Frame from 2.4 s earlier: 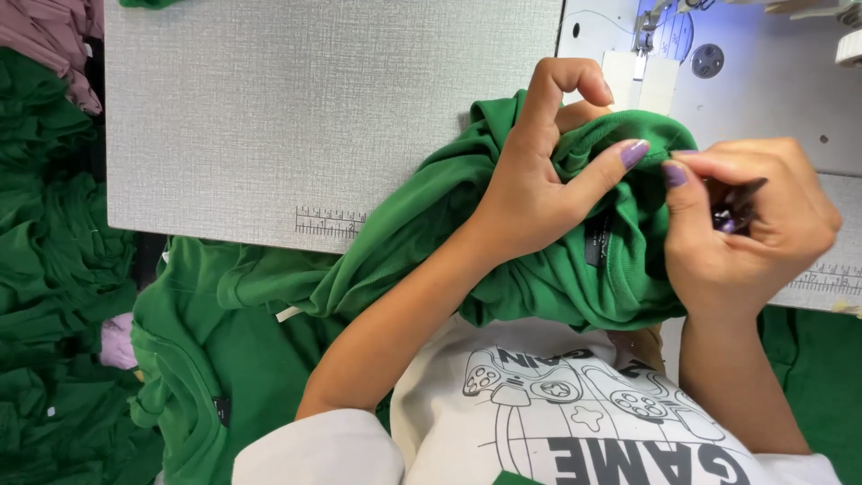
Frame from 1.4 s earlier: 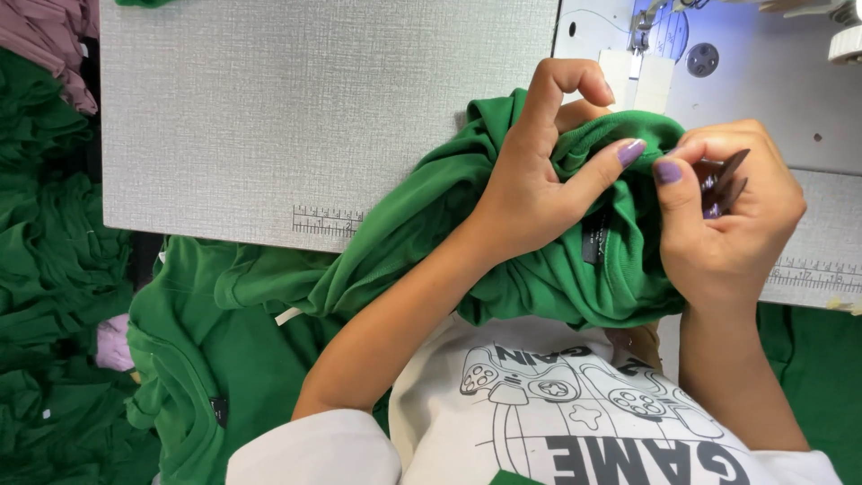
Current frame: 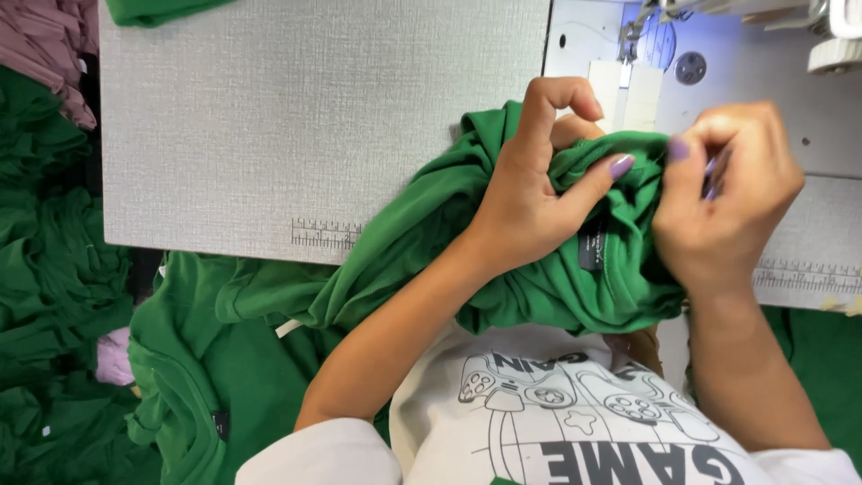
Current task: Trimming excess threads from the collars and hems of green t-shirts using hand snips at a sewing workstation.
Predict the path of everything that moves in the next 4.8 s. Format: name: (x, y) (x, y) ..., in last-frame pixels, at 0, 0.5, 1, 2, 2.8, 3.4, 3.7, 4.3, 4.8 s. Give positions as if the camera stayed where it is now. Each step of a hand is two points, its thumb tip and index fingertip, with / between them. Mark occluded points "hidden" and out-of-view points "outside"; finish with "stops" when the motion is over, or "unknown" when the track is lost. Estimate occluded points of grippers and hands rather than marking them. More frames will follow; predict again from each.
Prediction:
green t-shirt: (550, 269) (553, 270) (556, 269) (568, 248) (553, 231) (550, 232) (551, 235) stops
purple-handled thread snips: (714, 172) (764, 194) (704, 186) (805, 189) (769, 239) (668, 207) (669, 201) (662, 201) (662, 207)
left hand: (620, 159)/(589, 122) (626, 157)/(594, 112) (624, 154)/(599, 110) (626, 131)/(610, 97) (624, 123)/(627, 118) (620, 114)/(612, 89) (613, 112)/(618, 75) (625, 132)/(622, 68) (622, 129)/(612, 75)
right hand: (681, 143)/(680, 164) (711, 158)/(715, 146) (666, 143)/(663, 159) (747, 162)/(749, 174) (760, 251)/(725, 174) (693, 157)/(619, 166) (698, 152)/(624, 157) (692, 146)/(623, 195) (689, 158)/(617, 161)

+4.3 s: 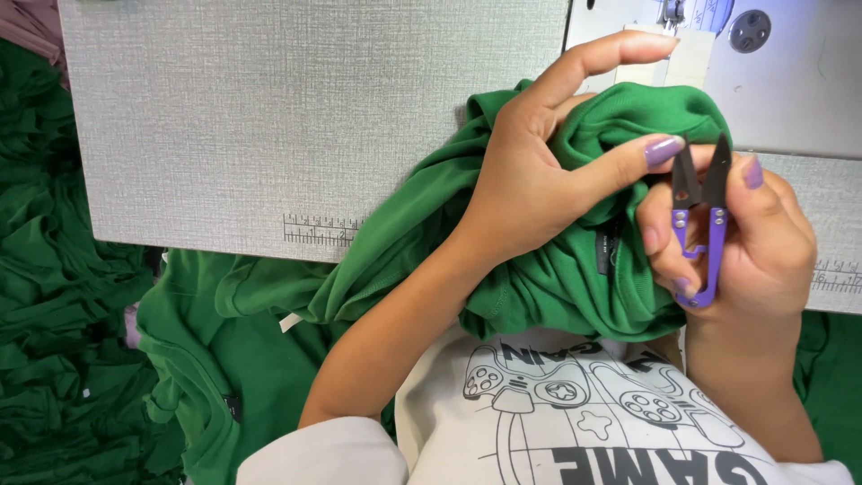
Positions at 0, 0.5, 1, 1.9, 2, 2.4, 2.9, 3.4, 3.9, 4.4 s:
purple-handled thread snips: (699, 218) (698, 224) (698, 222) (686, 221) (678, 218) (674, 209) (688, 218) (688, 215) (686, 220) (684, 231)
left hand: (659, 135)/(661, 53) (655, 133)/(647, 63) (653, 137)/(646, 66) (659, 139)/(624, 81) (657, 137)/(613, 86) (649, 139)/(576, 111) (647, 140)/(584, 113) (651, 140)/(587, 113) (654, 144)/(586, 121) (643, 136)/(593, 116)
right hand: (745, 155)/(651, 206) (738, 167)/(646, 165) (737, 164)/(645, 164) (731, 170)/(647, 173) (719, 176)/(647, 175) (704, 186)/(655, 192) (723, 172)/(651, 184) (724, 167)/(653, 185) (730, 167)/(658, 190) (734, 179)/(650, 210)

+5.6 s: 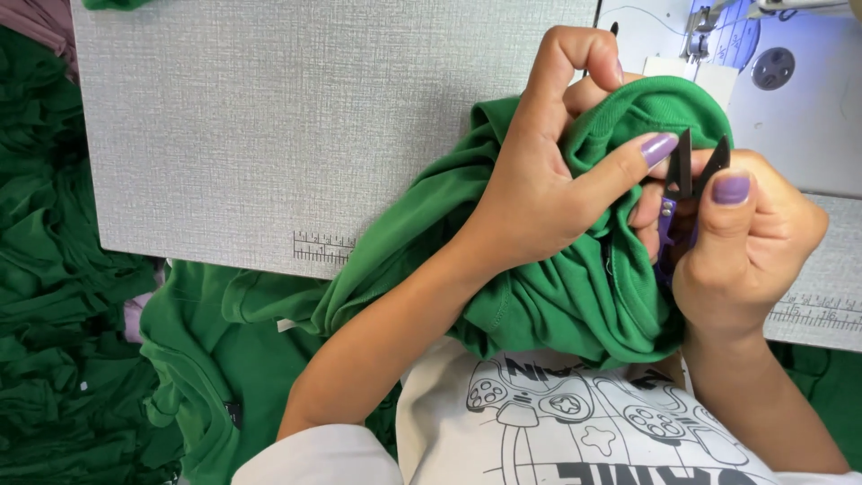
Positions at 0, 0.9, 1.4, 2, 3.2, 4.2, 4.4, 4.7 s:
green t-shirt: (566, 272) (559, 278) (560, 277) (555, 277) (550, 277) (525, 288) stops
purple-handled thread snips: (684, 202) (701, 221) (686, 227) (687, 229) (680, 226) (668, 228) stops
left hand: (659, 135)/(606, 94) (655, 145)/(610, 90) (656, 146)/(609, 89) (642, 137)/(583, 92) (639, 138)/(580, 98) (615, 152)/(567, 113) stops
right hand: (728, 169)/(659, 183) (750, 163)/(669, 179) (719, 162)/(655, 189) (713, 166)/(646, 193) (713, 167)/(646, 182) (700, 185)/(649, 183) stops

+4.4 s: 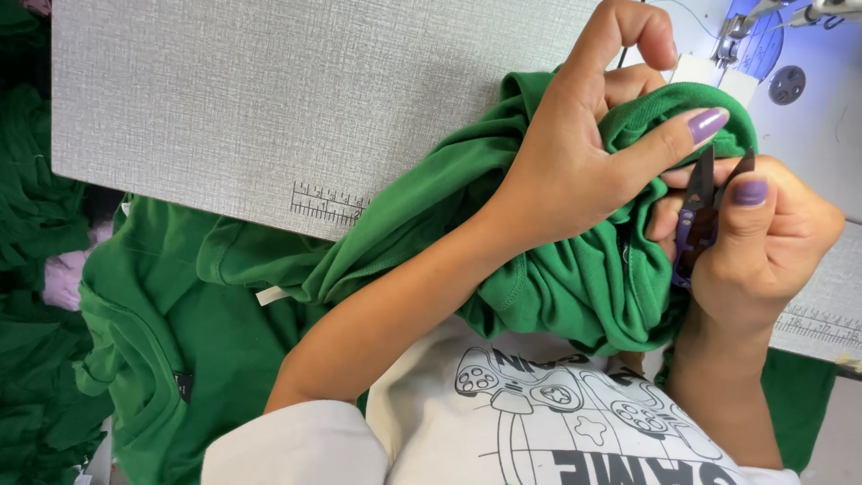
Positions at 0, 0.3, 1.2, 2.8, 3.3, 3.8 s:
green t-shirt: (576, 256) (577, 257) (581, 256) (598, 277) stops
purple-handled thread snips: (700, 218) (702, 217) (705, 219) outside (714, 250) (705, 250)
left hand: (701, 118)/(660, 72) (703, 118)/(662, 74) (700, 118)/(674, 72) (715, 137)/(677, 114) (717, 139)/(684, 107) (723, 143)/(692, 110)
right hand: (749, 172)/(681, 173) (752, 171)/(680, 173) (757, 172)/(681, 174) (794, 411)/(798, 369) (768, 197)/(662, 182) (754, 203)/(652, 198)

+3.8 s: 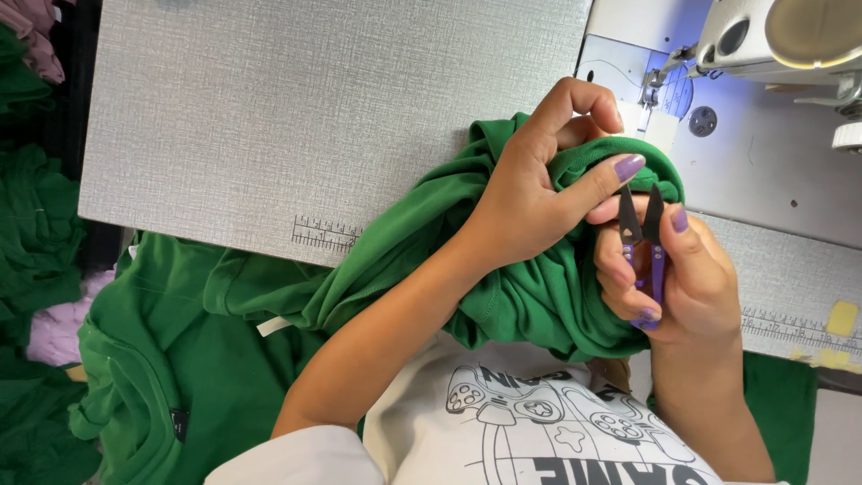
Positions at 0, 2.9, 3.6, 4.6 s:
green t-shirt: (550, 275) (536, 293) (442, 251) (549, 271)
purple-handled thread snips: (642, 252) outside (696, 339) (693, 250)
left hand: (631, 161)/(605, 138) (623, 219)/(620, 181) (611, 230)/(597, 225) (637, 155)/(605, 152)
right hand: (673, 210)/(597, 212) outside/(860, 447) (660, 273)/(651, 278) (649, 221)/(642, 206)

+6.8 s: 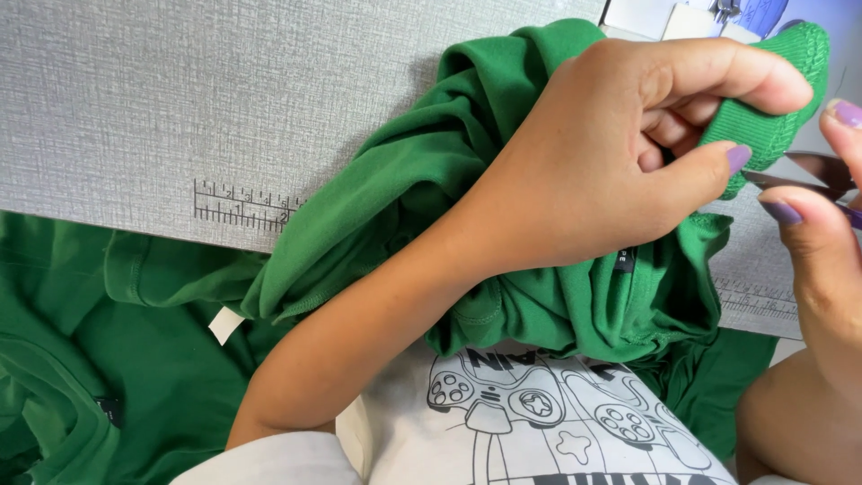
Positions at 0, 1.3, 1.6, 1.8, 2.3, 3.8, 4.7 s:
green t-shirt: (539, 283) (535, 288) (536, 288) (536, 288) (531, 291) (558, 284) (527, 303)
purple-handled thread snips: (824, 186) hidden (829, 177) (826, 177) (841, 191) (727, 300) (857, 216)
left hand: (731, 151)/(794, 109) (729, 163)/(789, 121) (727, 164)/(787, 123) (727, 159)/(789, 120) (723, 173)/(781, 135) (704, 158)/(763, 129) (681, 196)/(787, 163)

